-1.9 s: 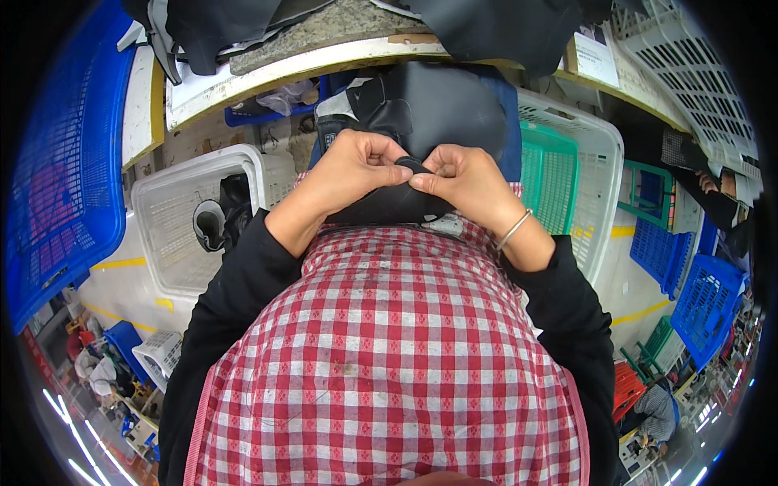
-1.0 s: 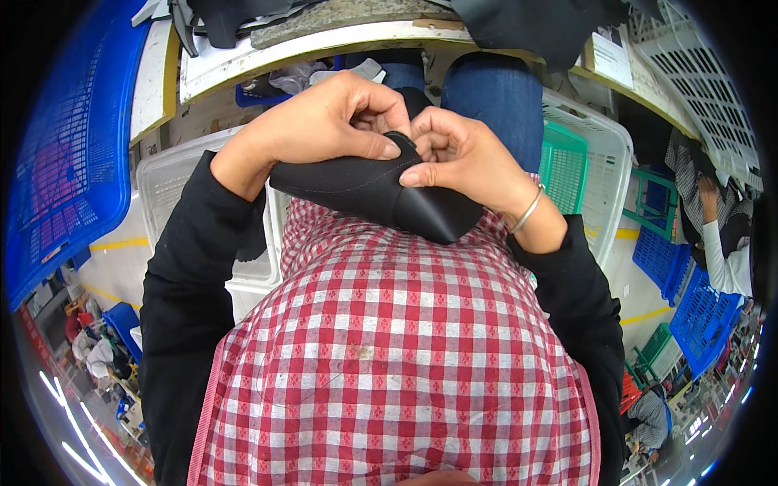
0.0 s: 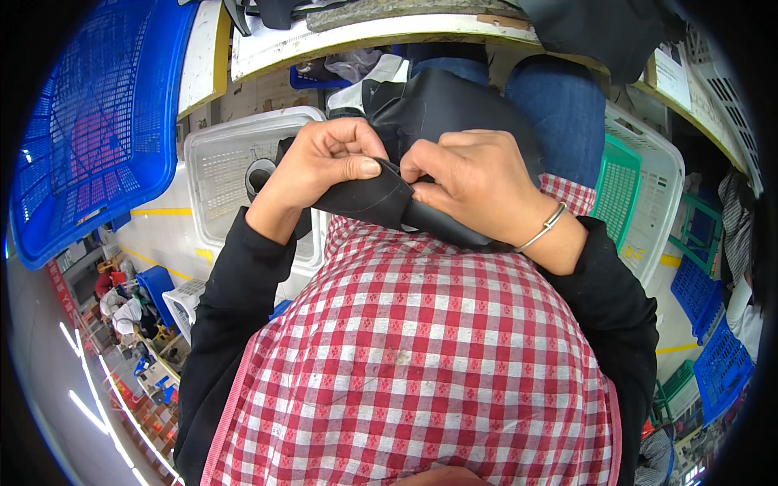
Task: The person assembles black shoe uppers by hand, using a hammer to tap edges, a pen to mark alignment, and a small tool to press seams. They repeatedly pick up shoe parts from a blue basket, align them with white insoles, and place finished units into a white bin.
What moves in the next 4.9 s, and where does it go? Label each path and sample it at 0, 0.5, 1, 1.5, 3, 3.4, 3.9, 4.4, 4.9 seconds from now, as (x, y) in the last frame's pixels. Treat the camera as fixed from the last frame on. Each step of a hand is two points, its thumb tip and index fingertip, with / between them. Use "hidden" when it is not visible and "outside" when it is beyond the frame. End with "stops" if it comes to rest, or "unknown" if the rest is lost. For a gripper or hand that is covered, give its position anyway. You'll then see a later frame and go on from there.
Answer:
black shoe upper: (407, 164) (389, 166) (400, 155) (409, 151) (410, 166) (419, 169) (481, 179) (445, 178) (449, 156)
left hand: (378, 166)/(378, 161) (374, 149)/(378, 145) (373, 154)/(376, 146) (353, 146)/(348, 149) (399, 169)/(389, 140) (401, 163)/(391, 118) (436, 141)/(473, 89) (449, 150)/(468, 139) (468, 127)/(480, 122)
right hand: (410, 181)/(416, 172) (413, 161)/(418, 154) (405, 178)/(413, 164) (404, 167)/(412, 165) (427, 161)/(423, 160) (416, 186)/(417, 149) (514, 177)/(533, 177) (491, 183)/(507, 168) (482, 161)/(502, 120)

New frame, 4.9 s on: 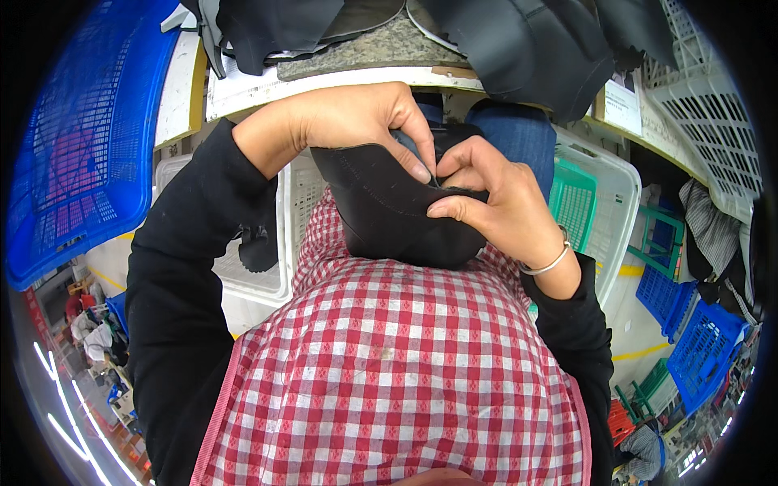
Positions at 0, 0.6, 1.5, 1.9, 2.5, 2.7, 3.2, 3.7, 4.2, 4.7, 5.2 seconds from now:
black shoe upper: (401, 207) (399, 203) (389, 195) (393, 197) (390, 208) (387, 212) (383, 217) (390, 206) (396, 204) (402, 202) (404, 220)
left hand: (417, 181)/(429, 174) (405, 172)/(423, 169) (382, 159)/(408, 151) (385, 144)/(404, 146) (371, 184)/(375, 142) (366, 181)/(368, 136) (369, 181)/(371, 154) (379, 164)/(386, 154) (378, 189)/(367, 172) (373, 189)/(358, 168) (396, 200)/(384, 132)
right hand: (429, 210)/(449, 171) (425, 198)/(439, 180) (408, 206)/(418, 182) (412, 197)/(421, 183) (384, 193)/(409, 166) (383, 197)/(410, 175) (383, 200)/(398, 182) (404, 208)/(418, 198) (408, 213)/(415, 196) (435, 210)/(451, 208) (432, 187)/(420, 168)

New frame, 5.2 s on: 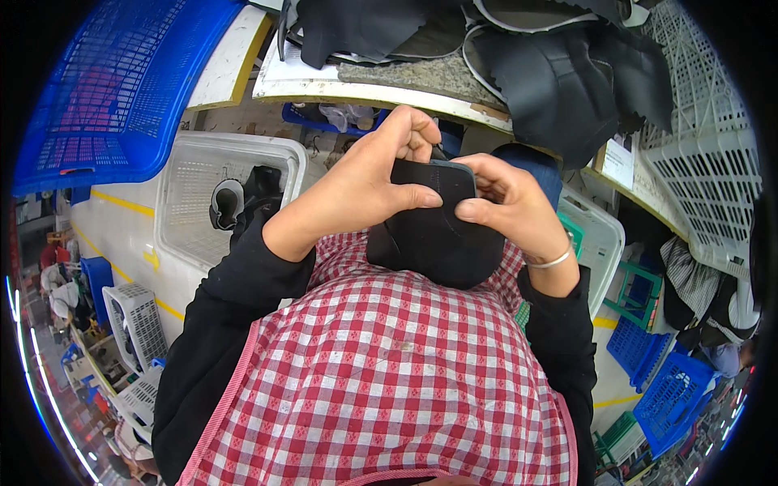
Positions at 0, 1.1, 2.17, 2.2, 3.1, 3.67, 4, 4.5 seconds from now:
black shoe upper: (434, 221) (417, 227) (482, 202) (485, 203) (408, 182) (416, 187) (423, 193) (442, 198)
left hand: (431, 203)/(435, 143) (434, 190)/(427, 177) (429, 221)/(465, 190) (434, 217)/(468, 188) (395, 130)/(388, 108) (394, 214)/(397, 204) (406, 236)/(411, 229) (415, 250)/(427, 234)
right hand: (463, 197)/(453, 182) (427, 218)/(453, 207) (522, 183)/(522, 169) (521, 181)/(521, 168) (476, 212)/(490, 189) (483, 243)/(485, 231) (487, 242)/(483, 218) (484, 245)/(490, 231)

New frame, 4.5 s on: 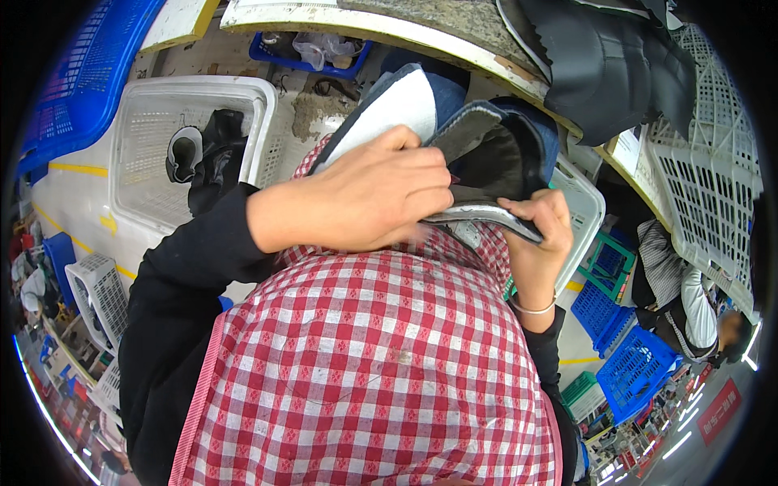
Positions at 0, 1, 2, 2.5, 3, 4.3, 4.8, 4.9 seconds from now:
black shoe upper: (456, 158) (487, 161) (466, 173) (487, 129) (459, 150) (433, 164) stops
left hand: (422, 217)/(440, 201) (457, 155)/(466, 150) (443, 192)/(438, 187) (440, 126)/(449, 100) (405, 156)/(432, 145) (449, 144)/(454, 133) (432, 146)/(441, 139) (443, 141)/(443, 133)
right hand: (495, 215)/(506, 202) (535, 185)/(544, 166) (564, 136)/(552, 148) (452, 179)/(464, 175) (436, 137)/(430, 123) (458, 178)/(451, 168) (461, 177)/(469, 166) (457, 179)/(465, 166)

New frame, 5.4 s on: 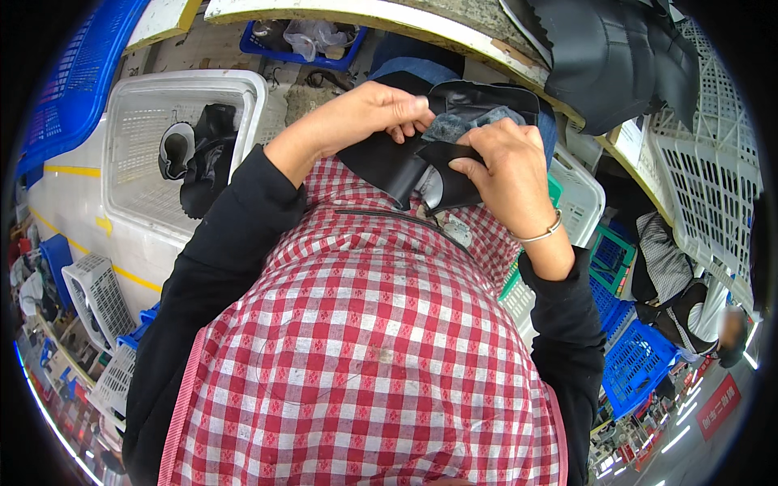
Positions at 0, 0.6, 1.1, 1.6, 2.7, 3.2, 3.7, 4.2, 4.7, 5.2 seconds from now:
black shoe upper: (428, 148) (435, 150) (434, 151) (439, 158) (442, 163) (451, 157) (449, 155) (447, 153) (440, 153) (415, 146)
left hand: (425, 111)/(430, 127) (434, 129)/(444, 125) (432, 134)/(444, 131) (445, 158)/(450, 146) (452, 172)/(460, 152) (453, 166)/(474, 146) (448, 162)/(468, 140) (462, 149)/(474, 139) (450, 166)/(457, 143) (469, 138)/(451, 138)
right hand: (459, 165)/(466, 149) (464, 152)/(480, 136) (463, 153)/(480, 138) (462, 156)/(481, 141) (477, 170)/(493, 156) (492, 167)/(508, 163) (485, 163)/(502, 149) (472, 158)/(489, 144) (463, 156)/(481, 153) (441, 157)/(466, 144)

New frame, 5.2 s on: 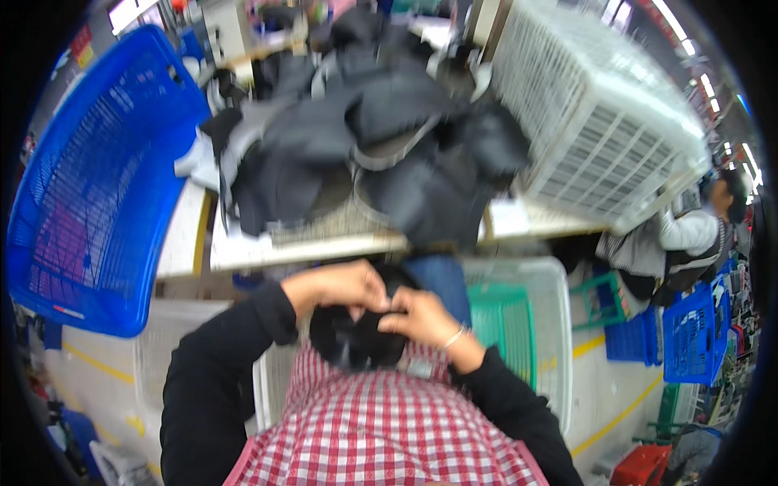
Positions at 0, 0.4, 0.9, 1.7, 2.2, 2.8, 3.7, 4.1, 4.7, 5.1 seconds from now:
black shoe upper: (361, 326) (361, 322) (340, 316) (342, 319) (370, 319) (401, 303) (152, 196) (149, 183) stops
black shoe upper: (298, 158) (298, 158) (298, 158) (298, 158) (298, 158) (298, 158) (298, 158) (299, 172) (264, 236) (186, 237)
black shoe upper: (395, 112) (395, 112) (395, 112) (395, 112) (395, 112) (395, 112) (395, 112) (395, 112) (393, 105) (371, 110)
left hand: (387, 305)/(380, 311) (385, 299)/(378, 308) (356, 301)/(353, 297) (346, 308)/(346, 305) (380, 316)/(381, 310) (400, 293)/(393, 286) (222, 156)/(207, 133) (264, 182)/(260, 156) (260, 261)/(258, 234) (165, 277)/(146, 265)
right hand: (380, 325)/(393, 310) (376, 319)/(391, 308) (347, 315)/(359, 305) (347, 319)/(363, 306) (375, 317)/(384, 309) (436, 285)/(449, 285) (363, 292)/(360, 292) (399, 223)/(400, 204) (311, 151)/(317, 129) (370, 40)/(384, 35)

